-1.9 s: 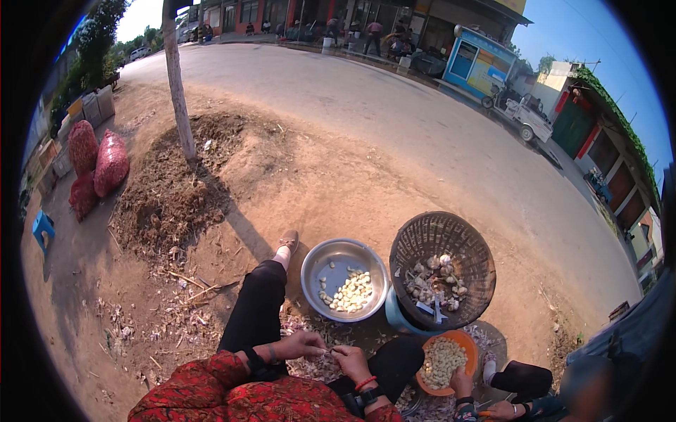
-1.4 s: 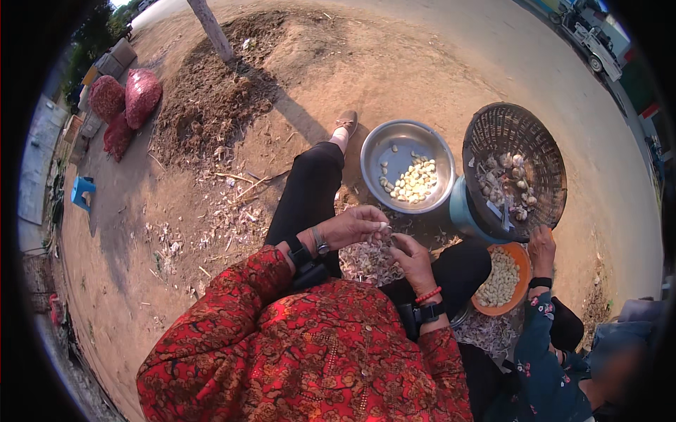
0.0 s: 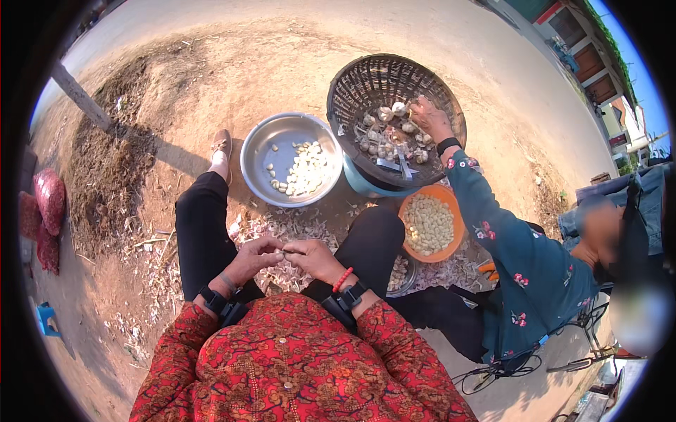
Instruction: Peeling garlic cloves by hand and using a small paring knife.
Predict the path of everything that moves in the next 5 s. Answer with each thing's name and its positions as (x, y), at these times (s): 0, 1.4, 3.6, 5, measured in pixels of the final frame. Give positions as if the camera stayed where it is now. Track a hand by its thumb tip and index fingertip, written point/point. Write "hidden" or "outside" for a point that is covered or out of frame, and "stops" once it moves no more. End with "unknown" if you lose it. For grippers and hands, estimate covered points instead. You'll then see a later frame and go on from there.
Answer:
left hand: (281, 257)/(283, 250) (281, 244)/(287, 242) (286, 249)/(289, 237) (282, 249)/(284, 247)
right hand: (288, 255)/(284, 252) (301, 250)/(292, 244) (299, 248)/(292, 250) (295, 257)/(290, 250)

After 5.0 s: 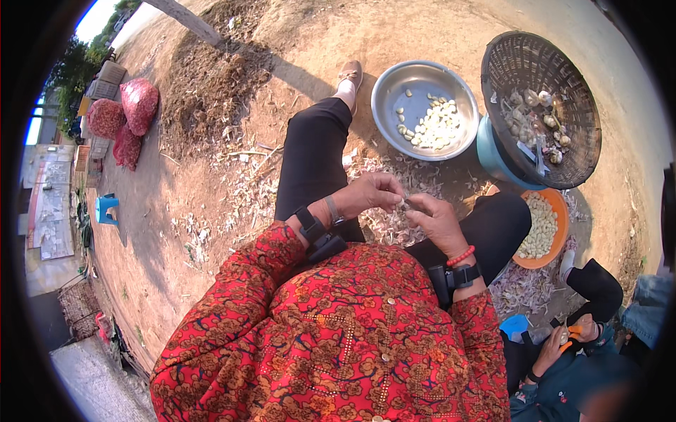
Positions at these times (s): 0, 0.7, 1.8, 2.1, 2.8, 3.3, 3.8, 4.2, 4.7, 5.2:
small metal paring knife: (411, 205) (420, 198) (431, 190) (432, 190) (430, 197) (531, 173) (583, 148) (562, 117) hidden hidden
whole garlic bulb: (530, 97) (530, 97) (530, 97) (530, 97) (530, 97) (530, 97) (530, 97) (530, 97) (533, 105) (535, 112)
left hand: (399, 199)/(401, 197) (396, 185)/(402, 185) (410, 191)/(409, 190) (412, 188)/(411, 191) (417, 129)/(419, 127) (407, 131)/(412, 130) (402, 139)/(407, 138) (398, 146)/(402, 144) (403, 167)/(406, 166) (413, 162)/(414, 159)
right hand: (409, 212)/(406, 202) (418, 202)/(413, 199) (417, 200)/(422, 179) (419, 199)/(422, 180) (419, 204)/(422, 191) (515, 176)/(519, 165) (567, 151)/(570, 144) (556, 123)/(561, 113) (530, 124)/(530, 113) (528, 118)/(540, 109)

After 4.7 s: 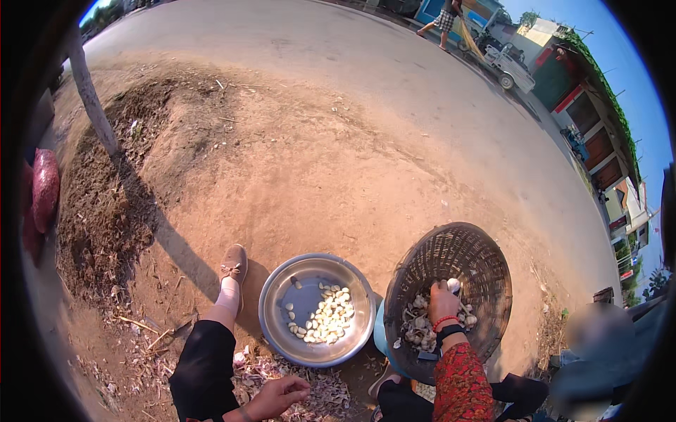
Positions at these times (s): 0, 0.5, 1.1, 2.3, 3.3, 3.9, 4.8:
small metal paring knife: hidden hidden (356, 404) outside outside outside (364, 387)
whole garlic bulb: (439, 296) (441, 303) (342, 410) outside outside outside (323, 386)
left hand: (304, 393)/(306, 387) (312, 380)/(313, 374) outside/(339, 398) outside outside outside/(343, 414) (320, 395)/(329, 366)
right hand: (433, 299)/(434, 287) (433, 310)/(447, 294) (338, 412)/(339, 399) outside outside/(325, 419) outside/(343, 411) (366, 393)/(353, 378)

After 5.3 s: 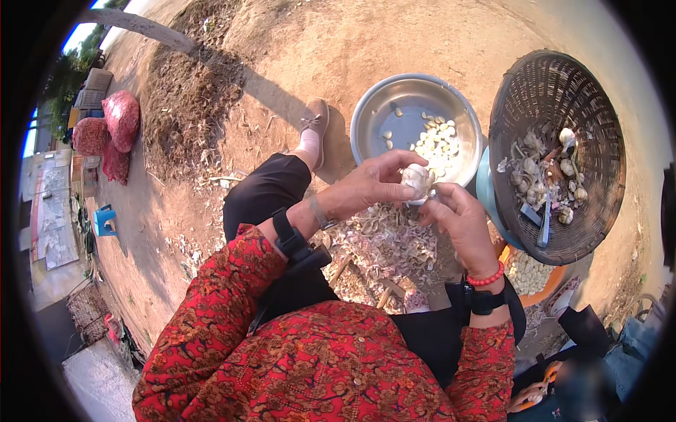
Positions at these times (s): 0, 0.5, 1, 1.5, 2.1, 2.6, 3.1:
small metal paring knife: (433, 194) (453, 180) (466, 178) (457, 177) (445, 177) (427, 192) (429, 184)
whole garlic bulb: (416, 179) (415, 178) (409, 168) (406, 165) (400, 156) stops
left hand: (414, 194)/(423, 166) (417, 197)/(424, 160) (415, 188)/(415, 155) (414, 184)/(415, 152) (413, 172)/(410, 140) (413, 179)/(410, 141) (411, 182)/(412, 140)
right hand: (434, 201)/(430, 188) (449, 187)/(448, 174) (487, 178)/(497, 160) (470, 185)/(481, 167) (464, 192)/(473, 176) (430, 212)/(422, 197) (430, 200)/(420, 196)

